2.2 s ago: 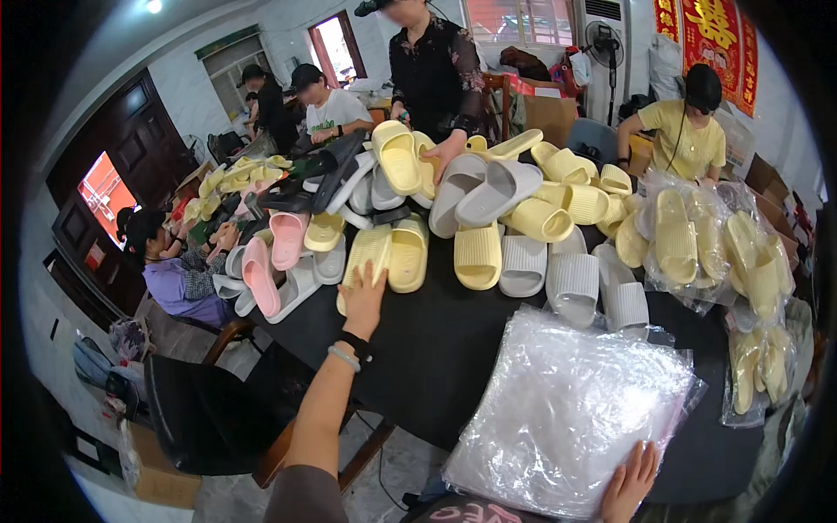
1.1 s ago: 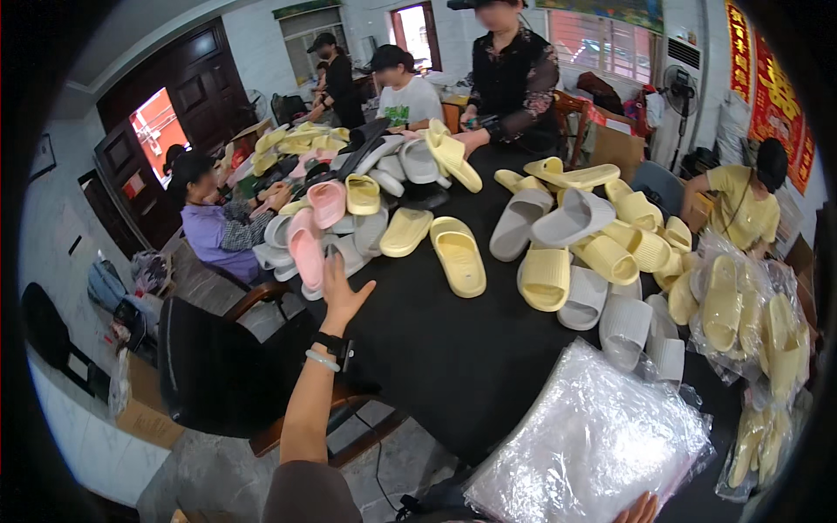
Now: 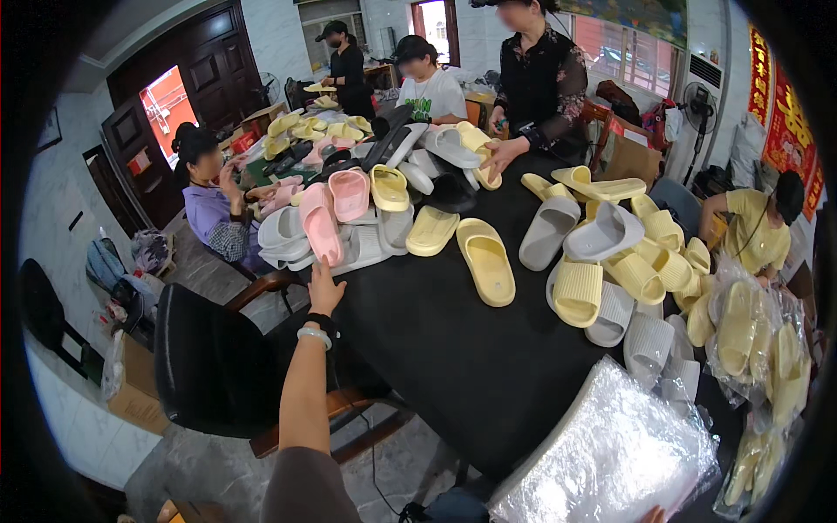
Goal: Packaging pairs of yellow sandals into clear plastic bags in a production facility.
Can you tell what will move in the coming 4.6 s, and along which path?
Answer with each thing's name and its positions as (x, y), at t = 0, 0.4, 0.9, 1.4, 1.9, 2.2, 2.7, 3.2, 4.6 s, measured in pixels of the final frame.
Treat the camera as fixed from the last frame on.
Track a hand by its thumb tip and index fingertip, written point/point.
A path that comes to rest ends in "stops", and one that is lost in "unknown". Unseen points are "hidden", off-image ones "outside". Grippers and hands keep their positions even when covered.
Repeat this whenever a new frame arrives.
yellow ribbed sandal: (578, 290) (578, 290) (570, 272) (523, 247) (531, 251) stops
pink sandal: (320, 226) (330, 262) stops
stack of clear plastic bags: (612, 455) (612, 455) (612, 455) (612, 455) (605, 472) (605, 477) (603, 476) (609, 472) (613, 472)
left hand: (345, 285)/(326, 254) (463, 353)/(469, 304) (555, 311)/(576, 289) (537, 292)/(547, 265) (539, 460)/(543, 408) (541, 451)/(540, 405) (507, 512)/(517, 433) (554, 432)/(546, 398) (543, 485)/(570, 455)
right hand: outside/(657, 509) outside/(655, 507) outside/(646, 509) outside/(640, 510) outside/(654, 511) outside/(688, 514) (667, 509)/(686, 491) (690, 502)/(693, 484) outside

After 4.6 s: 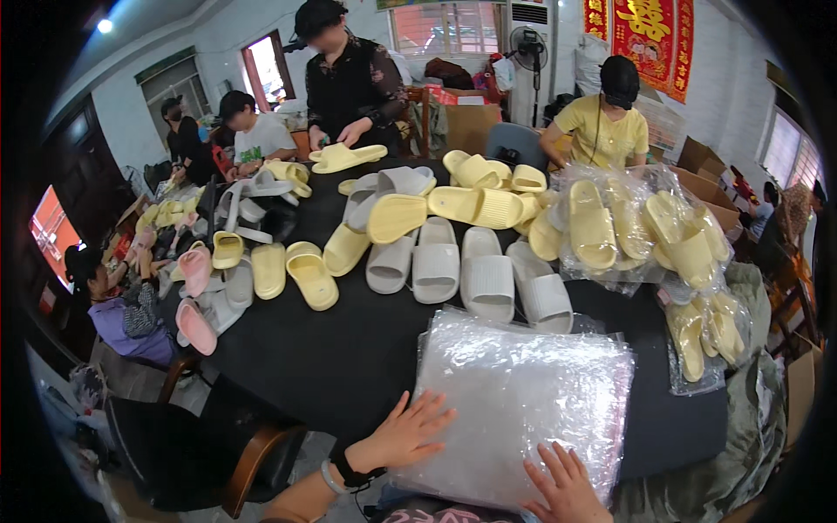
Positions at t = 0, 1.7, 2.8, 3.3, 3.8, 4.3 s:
pair of gray sandals: (514, 281) (505, 256) (299, 215) stops
pair of gray sandals: (415, 261) (415, 261) (415, 261) (415, 261) (412, 254) (388, 234)
left hand: (442, 446)/(452, 410) (496, 229)/(494, 233) (318, 208)/(307, 183) (423, 313)/(449, 282) (421, 295)/(431, 277) (382, 261)/(384, 253)
right hand: (531, 497)/(531, 459) (495, 478)/(502, 449) (505, 477)/(512, 447) (503, 475)/(509, 445) unknown

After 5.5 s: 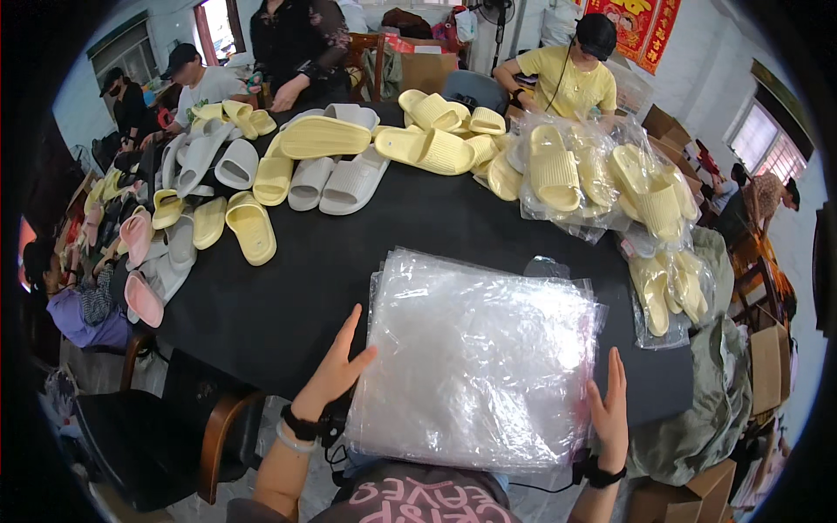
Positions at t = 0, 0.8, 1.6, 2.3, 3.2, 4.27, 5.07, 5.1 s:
pair of yellow sandals: (687, 284) (687, 284) (687, 284) (687, 284) (678, 279) (610, 341) (499, 361) (499, 361)
clear plastic bag: (689, 284) (689, 284) (689, 284) (689, 284) (680, 281) (599, 333) (495, 363) (495, 363)
left hand: (377, 351)/(359, 309) (382, 299)/(366, 274) (408, 412)/(411, 372) (413, 413)/(419, 369) (397, 406)/(407, 361) (421, 413)/(427, 369) (359, 396)/(362, 377) (358, 402)/(358, 389)
right hand: (588, 385)/(608, 352) (580, 354)/(593, 327) (554, 405)/(562, 365) (548, 411)/(563, 366) (670, 312)/(696, 297) (616, 420)/(643, 397) (521, 468)/(521, 452) (540, 464)/(547, 446)

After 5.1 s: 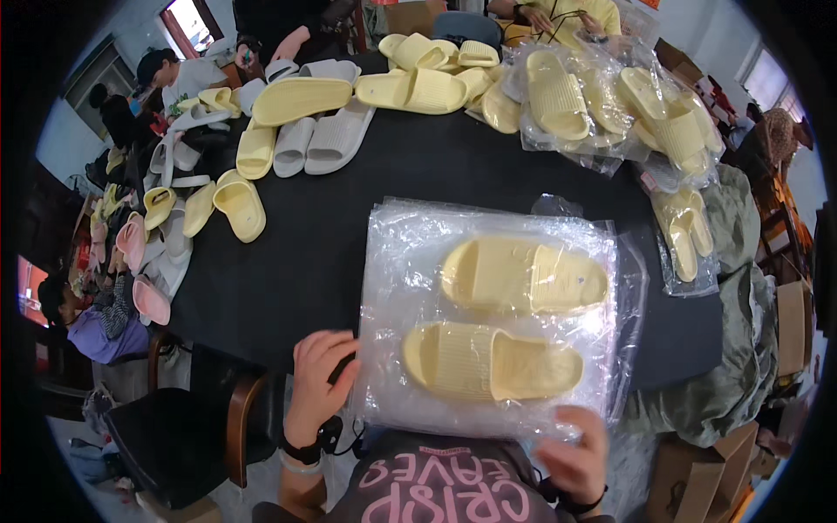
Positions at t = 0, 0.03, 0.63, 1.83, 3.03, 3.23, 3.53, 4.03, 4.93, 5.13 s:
pair of yellow sandals: (507, 318) (507, 318) (507, 322) (504, 328) (494, 328) (494, 328) (494, 328) (494, 328) (494, 328) (477, 331)
left hand: (360, 366)/(360, 346) (359, 373)/(356, 360) (362, 393)/(356, 394) (384, 234)/(380, 226) (381, 328)/(376, 288) (381, 326)/(370, 283) (379, 324)/(370, 282) (379, 323)/(372, 285) (379, 325)/(377, 287) (383, 326)/(382, 289)
right hand: (537, 440)/(534, 425) (557, 436)/(563, 418) (598, 424)/(599, 417) (641, 251)/(600, 259) (582, 324)/(576, 300) (562, 338)/(550, 311) (679, 315)/(598, 333) (658, 314)/(639, 342) (513, 356)/(492, 348) (499, 366)/(484, 355)

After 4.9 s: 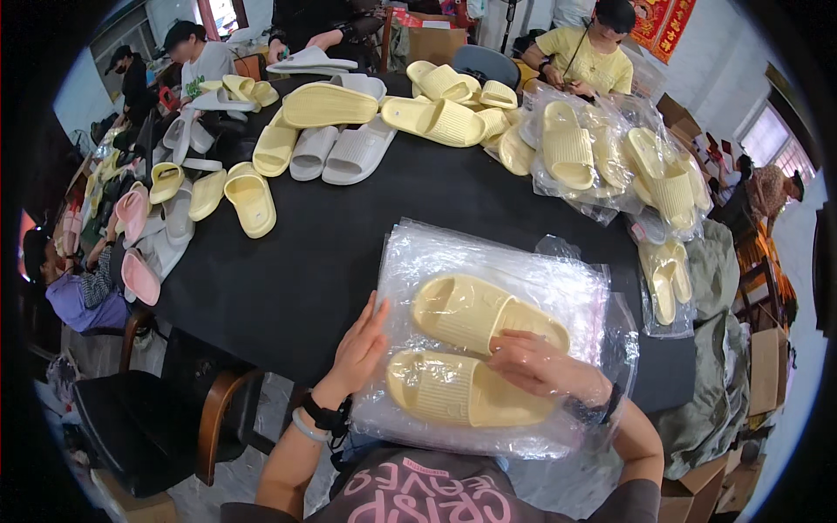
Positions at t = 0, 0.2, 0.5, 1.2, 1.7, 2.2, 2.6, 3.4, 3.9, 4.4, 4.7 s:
pair of yellow sandals: (480, 353) (477, 352) (502, 346) (680, 370) (462, 358) (558, 355) (510, 347) (493, 349) (484, 342) (327, 290) (255, 217)
left hand: (381, 337)/(385, 300) (384, 339)/(390, 303) (385, 339)/(392, 305) (395, 351)/(387, 303) (398, 351)/(402, 312) (406, 361)/(390, 304) (393, 347)/(383, 302) (406, 411)/(424, 361) (470, 378)/(478, 337) (322, 304)/(312, 281) (260, 231)/(255, 224)
right hand: (508, 377)/(491, 368) (494, 386)/(481, 375) (515, 377)/(504, 361) (680, 393)/(683, 379) (460, 402)/(454, 377) (551, 371)/(560, 353) (503, 383)/(511, 363) (538, 394)/(554, 361) (534, 393)/(538, 361) stops

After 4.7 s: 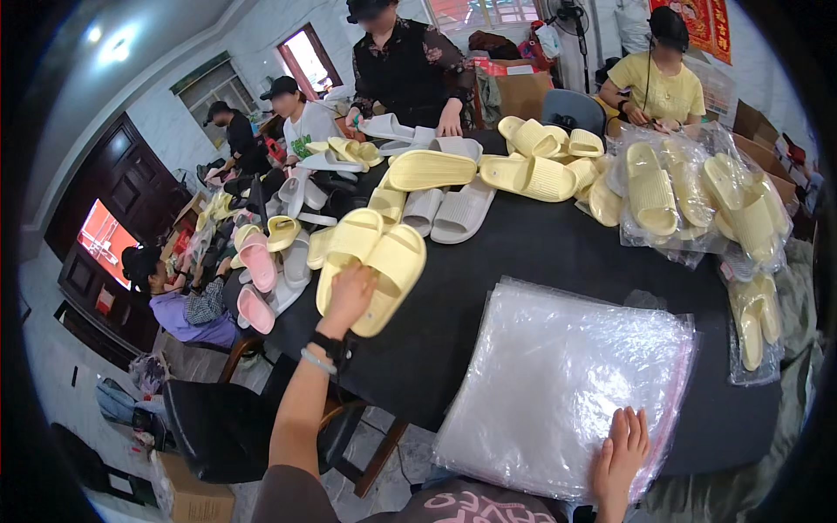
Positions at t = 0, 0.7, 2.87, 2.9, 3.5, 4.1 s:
pair of yellow sandals: (370, 269) (370, 340) (315, 318) stops
left hand: (374, 282)/(370, 275) (364, 347)/(360, 336) (495, 411)/(487, 363) (496, 412)/(494, 367) (502, 418)/(510, 383) (491, 419)/(495, 383)
right hand: (610, 440)/(622, 414) (611, 438)/(625, 412) (679, 438)/(698, 407) (679, 435)/(700, 403) (632, 445)/(652, 412) (744, 279)/(766, 248)

